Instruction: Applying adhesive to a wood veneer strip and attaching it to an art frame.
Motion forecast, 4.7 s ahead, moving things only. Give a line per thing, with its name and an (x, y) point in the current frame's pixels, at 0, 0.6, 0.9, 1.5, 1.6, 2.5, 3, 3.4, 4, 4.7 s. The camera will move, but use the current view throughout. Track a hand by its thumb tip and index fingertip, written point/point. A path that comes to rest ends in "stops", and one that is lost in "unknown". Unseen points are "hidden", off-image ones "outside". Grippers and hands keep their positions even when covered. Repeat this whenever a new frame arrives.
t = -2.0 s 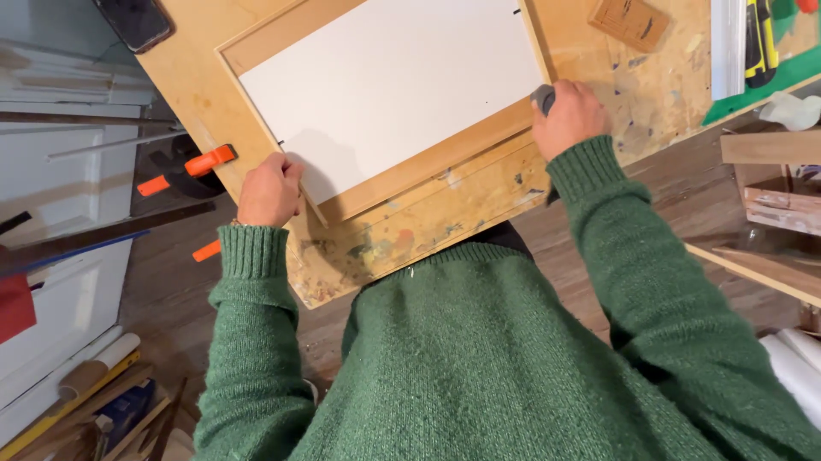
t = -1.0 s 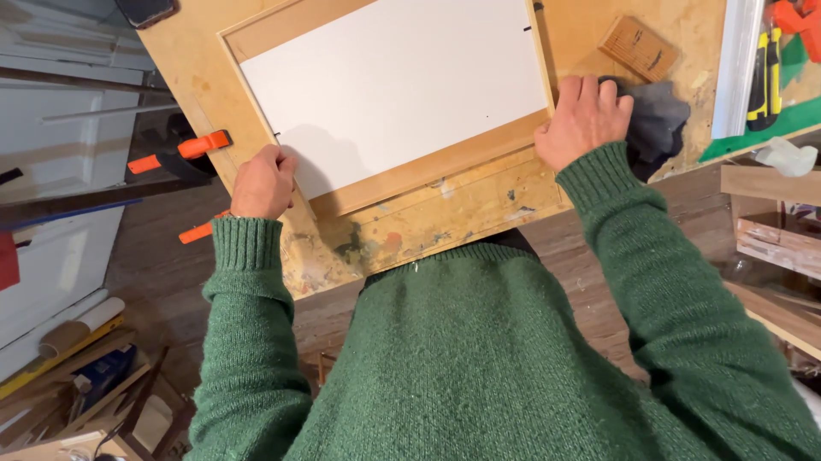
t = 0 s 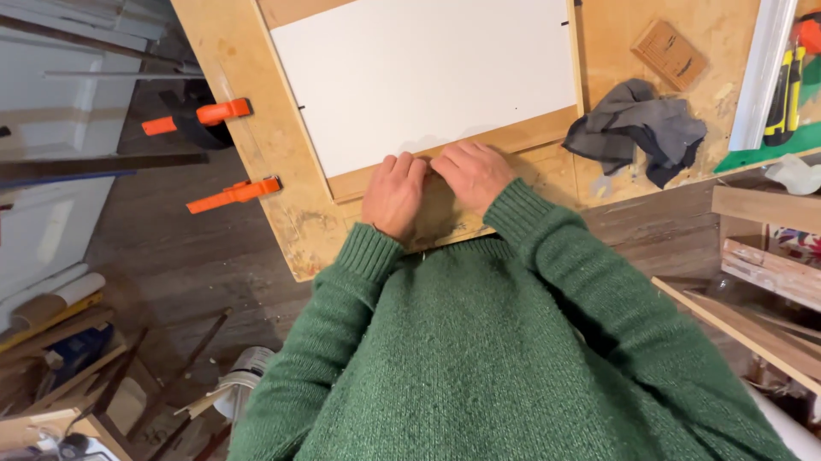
wooden art frame with white backing: (423, 70) (427, 72) (432, 76) (434, 74) (430, 80) (447, 81) (444, 128) (453, 108) (439, 62) (432, 26)
left hand: (416, 185)/(423, 167) (360, 201)/(334, 201) (361, 129)/(338, 117) outside outside (353, 116)/(329, 79) (367, 175)/(332, 141) (384, 151)/(341, 121) (363, 90)/(322, 65) outside
right hand: (450, 175)/(444, 167) (557, 142)/(576, 128) (508, 182)/(509, 184) (440, 179)/(428, 190) (440, 180)/(431, 187) (575, 88)/(585, 18) (553, 159)/(562, 92) (557, 131)/(561, 69) (534, 65)/(548, 7) outside

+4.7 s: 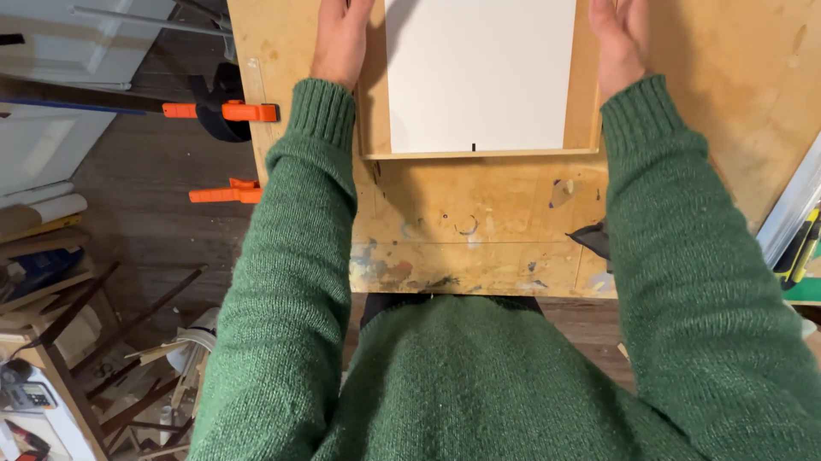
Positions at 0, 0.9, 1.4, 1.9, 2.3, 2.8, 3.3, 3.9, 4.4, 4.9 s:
wooden art frame with white backing: (478, 51) (461, 104) stops
roll of brown tape: hidden hidden hidden hidden outside (546, 245) (510, 257) (481, 239) (487, 238) (489, 234)
left hand: outside (398, 107)/(333, 53) (396, 124)/(348, 88) (467, 263)/(456, 298) (531, 218)/(498, 181) (542, 260)/(532, 228) (410, 255)/(407, 237) (359, 237)/(353, 230) stops
right hand: (594, 6)/outside (533, 134)/(599, 70) (600, 81)/(654, 30) unknown

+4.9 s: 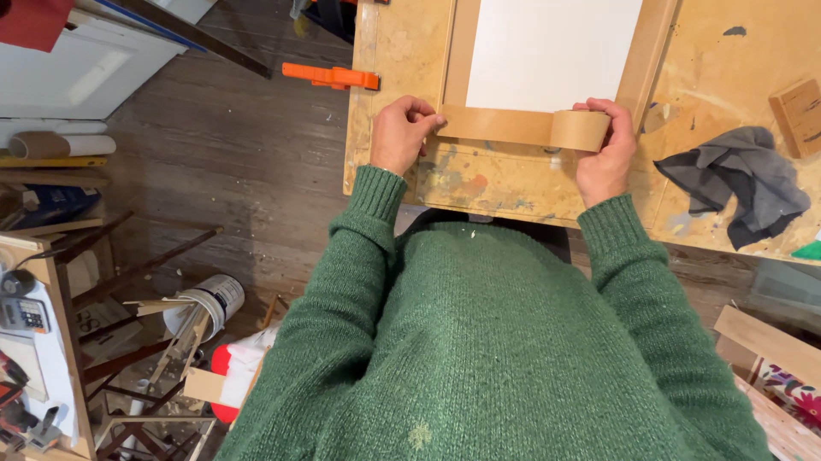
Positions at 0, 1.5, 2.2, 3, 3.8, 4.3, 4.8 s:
roll of brown tape: (579, 131) (580, 132) (614, 135) (661, 143) (655, 139) stops
right hand: (576, 126)/(590, 106) (585, 131)/(592, 108) (619, 130)/(628, 114) (663, 148)/(675, 124) (659, 144)/(670, 124) stops

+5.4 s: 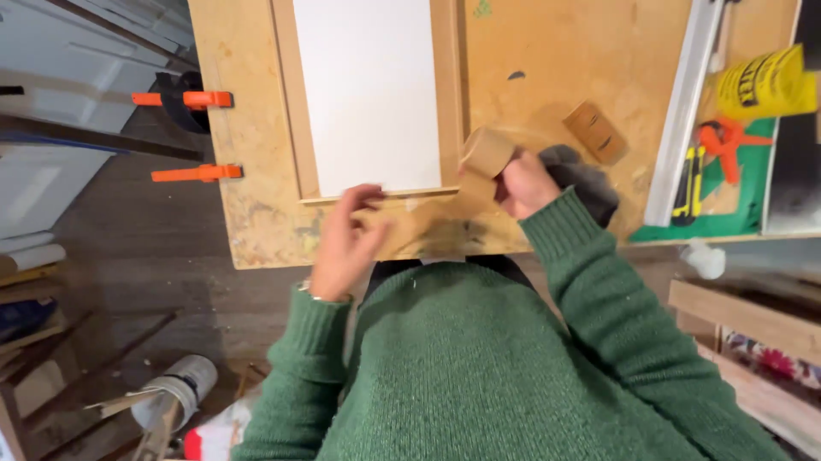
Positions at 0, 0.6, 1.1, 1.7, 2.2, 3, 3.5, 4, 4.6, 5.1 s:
roll of brown tape: (486, 152) (494, 133) (479, 107) (489, 154) (481, 134) (472, 120) (466, 113) (469, 109) (462, 121) (474, 132)
left hand: (386, 218)/(378, 188) (494, 220)/(490, 205) (499, 247)/(497, 238) (498, 252)/(498, 241) (479, 215)/(479, 213) (468, 192)/(458, 162) (442, 180)/(456, 172) (444, 183)/(450, 172) (465, 198)/(462, 197) (517, 216)/(507, 211)
right hand: (488, 141)/(474, 141) (520, 195)/(509, 204) (514, 249)/(517, 238) (511, 249)/(517, 238) (504, 221)/(511, 180) (481, 209)/(482, 185) (479, 202)/(481, 190) (482, 199)/(485, 190) (489, 211)/(493, 174) (533, 212)/(536, 208)

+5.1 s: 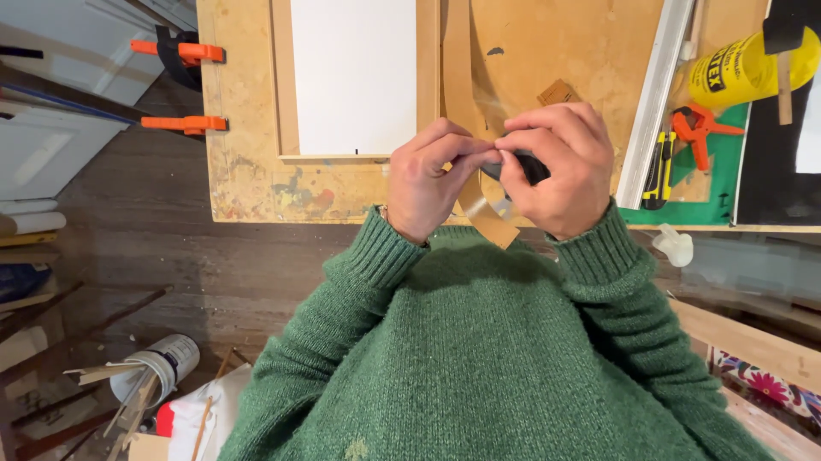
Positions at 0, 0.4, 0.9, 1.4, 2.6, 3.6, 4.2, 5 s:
roll of brown tape: (458, 61) (465, 60) (467, 61) (472, 69) (465, 67) (469, 74) (454, 74) (454, 74)
short strip of brown tape: hidden hidden hidden hidden (456, 209) (485, 234) (480, 219) (459, 207)
yellow and black utility knife: (658, 170) (658, 170) (658, 170) (658, 170) (658, 170) (658, 170) (661, 157) (548, 174)
left hand: (492, 154)/(484, 148) (504, 160)/(498, 152) (505, 160)/(504, 151) (474, 172)/(478, 161) (475, 156)/(484, 148) (480, 175)/(490, 160) (479, 192)/(481, 133) (463, 173)/(466, 144)
right hand: (508, 151)/(510, 141) (547, 153)/(549, 144) (537, 156)/(544, 146) (500, 174)/(507, 169) (530, 164)/(530, 142) (524, 189)/(513, 174) (641, 165)/(684, 163) (558, 208)/(551, 179)

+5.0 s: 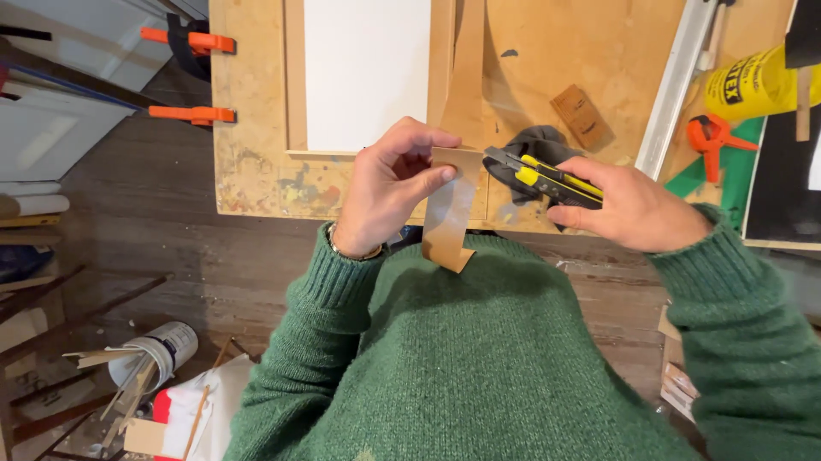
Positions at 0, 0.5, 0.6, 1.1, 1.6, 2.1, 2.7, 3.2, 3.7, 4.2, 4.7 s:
roll of brown tape: (467, 70) (467, 70) (467, 70) (467, 70) (467, 70) (467, 70) (467, 70) (467, 70) (467, 70) (493, 25) outside
short strip of brown tape: (449, 209) (435, 214) (430, 213) (425, 224) (418, 226) (414, 229) (419, 236) (411, 244) (431, 246) (398, 239) (415, 182)
yellow and black utility knife: (545, 179) (535, 186) (532, 187) (526, 197) (530, 208) (532, 216) (526, 219) (559, 197) (516, 129) (630, 2) (623, 52)
left hand: (455, 175)/(458, 146) (443, 178)/(447, 150) (445, 180)/(448, 154) (453, 178)/(462, 173) (450, 184)/(455, 176) (451, 192)/(454, 184) (459, 202)/(454, 194) (460, 205)/(459, 198) (467, 212)/(489, 188) (404, 192)/(405, 175) (383, 131)/(366, 115)
right hand: (554, 215)/(550, 184) (538, 211)/(533, 161) (537, 214)/(532, 163) (531, 225)/(531, 178) (530, 236)/(530, 186) (532, 242)/(533, 197) (527, 242)/(521, 193) (562, 226)/(544, 200) (496, 172)/(498, 163) outside (513, 116)/(512, 92)

